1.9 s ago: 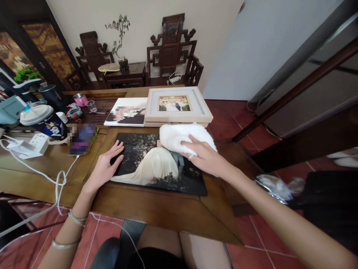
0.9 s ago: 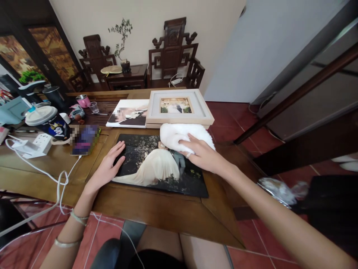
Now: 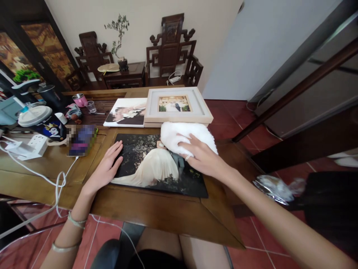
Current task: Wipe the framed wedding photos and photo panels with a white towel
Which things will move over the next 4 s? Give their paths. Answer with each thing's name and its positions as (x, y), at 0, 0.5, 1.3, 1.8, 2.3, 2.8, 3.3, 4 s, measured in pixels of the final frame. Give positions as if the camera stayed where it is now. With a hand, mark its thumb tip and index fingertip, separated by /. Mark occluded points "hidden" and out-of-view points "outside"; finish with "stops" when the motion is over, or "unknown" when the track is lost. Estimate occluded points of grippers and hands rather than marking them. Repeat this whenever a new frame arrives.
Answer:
white towel: (188, 140) (189, 169) (190, 194) (177, 141) (164, 160) (159, 168) (150, 144) (169, 168)
right hand: (185, 155)/(174, 152) (197, 194)/(179, 191) (205, 233)/(182, 226) (172, 158)/(159, 153) (162, 185)/(146, 175) (152, 193)/(138, 182) (143, 161)/(131, 153) (167, 195)/(150, 182)

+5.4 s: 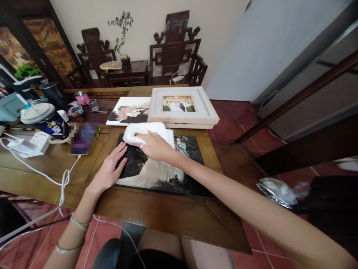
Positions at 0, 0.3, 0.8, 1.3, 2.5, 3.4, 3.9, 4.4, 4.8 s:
white towel: (149, 136) (188, 140) (186, 162) (200, 168) (186, 169) (171, 152) (166, 188) (160, 136) (158, 190)
right hand: (138, 142)/(131, 140) (182, 148)/(174, 147) (192, 186)/(172, 180) (205, 192)/(189, 189) (196, 195)/(177, 191) (168, 174)/(153, 166) (165, 221)/(146, 207) (150, 147)/(141, 141) (155, 223)/(137, 209)

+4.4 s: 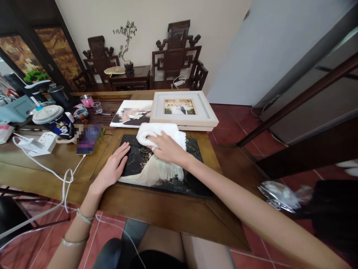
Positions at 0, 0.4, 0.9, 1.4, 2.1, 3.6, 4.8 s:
white towel: (162, 137) (160, 188) (154, 148) (166, 157) (173, 140) (194, 178) (182, 152)
left hand: (129, 157)/(133, 147) (129, 157)/(132, 146) (124, 154)/(128, 141) (131, 158)/(133, 147) stops
right hand: (152, 147)/(143, 142) (157, 217)/(139, 205) (145, 164)/(135, 156) (167, 178)/(152, 171) (166, 146)/(159, 143) (206, 207)/(186, 203) (180, 170)/(166, 164)

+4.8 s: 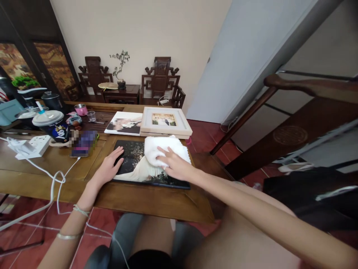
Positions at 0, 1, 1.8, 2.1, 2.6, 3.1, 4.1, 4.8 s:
white towel: (167, 152) (164, 173) (153, 179) (150, 150) (144, 176) (136, 140) (177, 146) (177, 158)
left hand: (124, 158)/(126, 150) (126, 157)/(127, 149) (125, 156)/(127, 147) (126, 155)/(128, 147) (118, 151)/(123, 145) (127, 157)/(126, 150) stops
right hand: (165, 167)/(155, 163) (161, 193)/(150, 189) (150, 202)/(138, 197) (144, 165)/(134, 161) (150, 195)/(137, 195) (125, 141)/(121, 143) (175, 157)/(167, 157) (178, 175)/(167, 174)

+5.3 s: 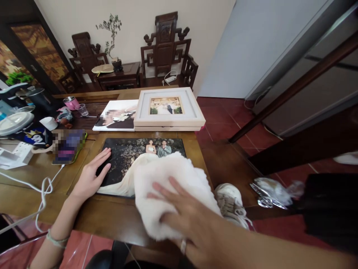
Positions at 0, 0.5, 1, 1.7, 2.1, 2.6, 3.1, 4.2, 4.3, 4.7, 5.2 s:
white towel: (175, 194) (166, 142) (154, 180) (141, 191) (140, 144) (143, 167) (124, 190) (173, 143) (176, 148) (170, 167) (176, 193)
right hand: (178, 229)/(157, 221) (155, 154)/(147, 154) (149, 213)/(133, 203) (132, 225)/(119, 212) (127, 155)/(120, 151) (131, 193)/(121, 184) (119, 220)/(107, 218) (163, 148)/(158, 149) (171, 163)/(162, 163) (172, 194)/(157, 190) (177, 229)/(159, 221)

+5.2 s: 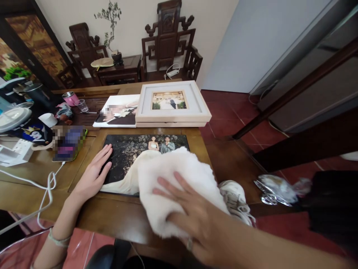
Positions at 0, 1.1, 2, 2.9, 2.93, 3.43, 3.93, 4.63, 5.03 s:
white towel: (180, 192) (169, 145) (156, 141) (146, 148) (145, 155) (143, 151) (129, 194) (128, 140) (173, 144)
right hand: (182, 229)/(163, 222) (157, 155)/(149, 153) (142, 151)/(137, 148) (133, 167)/(126, 161) (132, 177)/(124, 170) (130, 168)/(123, 162) (132, 221)/(116, 224) (113, 146)/(109, 143) (167, 162)/(157, 160)

